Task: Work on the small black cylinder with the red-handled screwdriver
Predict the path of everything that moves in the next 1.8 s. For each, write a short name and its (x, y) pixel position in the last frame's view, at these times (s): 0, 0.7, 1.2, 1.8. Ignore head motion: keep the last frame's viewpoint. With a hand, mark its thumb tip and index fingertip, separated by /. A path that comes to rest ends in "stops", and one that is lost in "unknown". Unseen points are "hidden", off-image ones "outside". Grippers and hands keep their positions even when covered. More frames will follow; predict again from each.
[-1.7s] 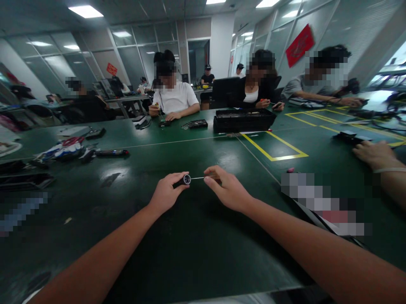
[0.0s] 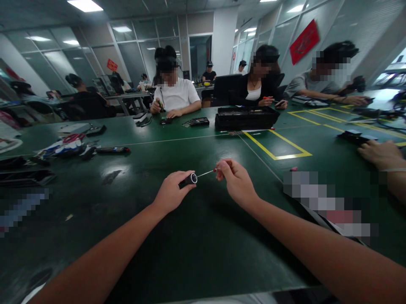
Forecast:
left hand: (193, 185)/(195, 172) (192, 182)/(191, 170) (194, 182)/(190, 180) (207, 189)/(209, 186)

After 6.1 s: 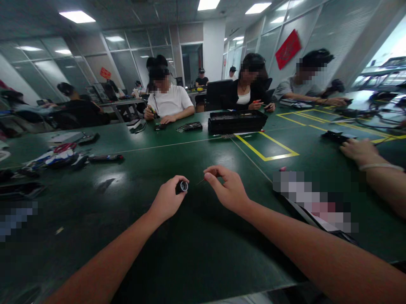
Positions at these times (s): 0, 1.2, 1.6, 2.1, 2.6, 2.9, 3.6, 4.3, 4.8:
left hand: (184, 191)/(188, 182) (185, 190)/(188, 175) (186, 189)/(188, 175) (185, 189)/(188, 175) (185, 190)/(187, 175) (185, 189)/(184, 173) (187, 191)/(189, 179) stops
right hand: (206, 174)/(203, 175) (201, 175)/(215, 191) (201, 175)/(218, 193) (204, 170)/(220, 190) (198, 181)/(210, 190) (202, 177)/(199, 180) (204, 176)/(199, 173) (202, 179)/(202, 178) (203, 180)/(202, 178)

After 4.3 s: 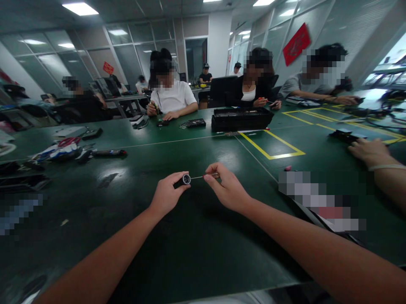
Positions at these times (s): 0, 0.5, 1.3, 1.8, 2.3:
small black cylinder with silver rim: (183, 181) (184, 180) (185, 180) (174, 174) (183, 170)
red-handled screwdriver: (206, 176) (206, 177) (215, 171) stops
small metal ring: hidden hidden (197, 183) (197, 183) (189, 170)
left hand: (188, 185)/(190, 173) (188, 185)/(190, 173) (189, 183)/(192, 171) (183, 175)/(181, 169) (188, 173)/(188, 168)
right hand: (206, 176)/(206, 175) (207, 177)/(206, 175) (219, 161)/(220, 166) stops

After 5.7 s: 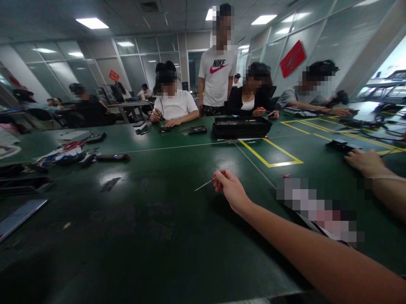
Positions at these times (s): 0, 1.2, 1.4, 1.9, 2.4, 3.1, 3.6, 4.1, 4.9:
small black cylinder with silver rim: hidden hidden (126, 179) (186, 183) (185, 182) (187, 186) stops
red-handled screwdriver: (211, 181) (212, 179) (214, 177) (217, 169) (208, 168) (209, 177) (208, 179) (209, 180) (208, 183)
right hand: (215, 171)/(213, 178) (216, 170)/(214, 176) (219, 167)/(217, 174) (222, 165)/(218, 167) (216, 164)/(214, 162) (212, 174)/(211, 173) (213, 173)/(212, 176) (210, 172)/(216, 185) (211, 176)/(207, 179)

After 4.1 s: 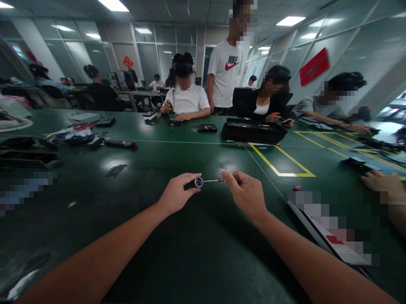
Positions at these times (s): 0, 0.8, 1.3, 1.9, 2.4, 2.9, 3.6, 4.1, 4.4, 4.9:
right hand: (222, 172)/(225, 186) (223, 175)/(216, 178) (220, 177)/(215, 173) (219, 181)/(217, 175) (220, 180)/(219, 177) (231, 167)/(228, 172) (224, 172)/(221, 177) (225, 173)/(220, 177) (223, 175)/(217, 180) (230, 167)/(226, 173)

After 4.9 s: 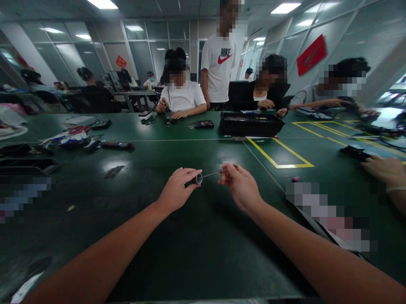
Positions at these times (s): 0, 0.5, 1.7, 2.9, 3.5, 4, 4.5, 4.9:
right hand: (226, 163)/(223, 169) (224, 164)/(222, 168) (221, 169)/(217, 171) stops

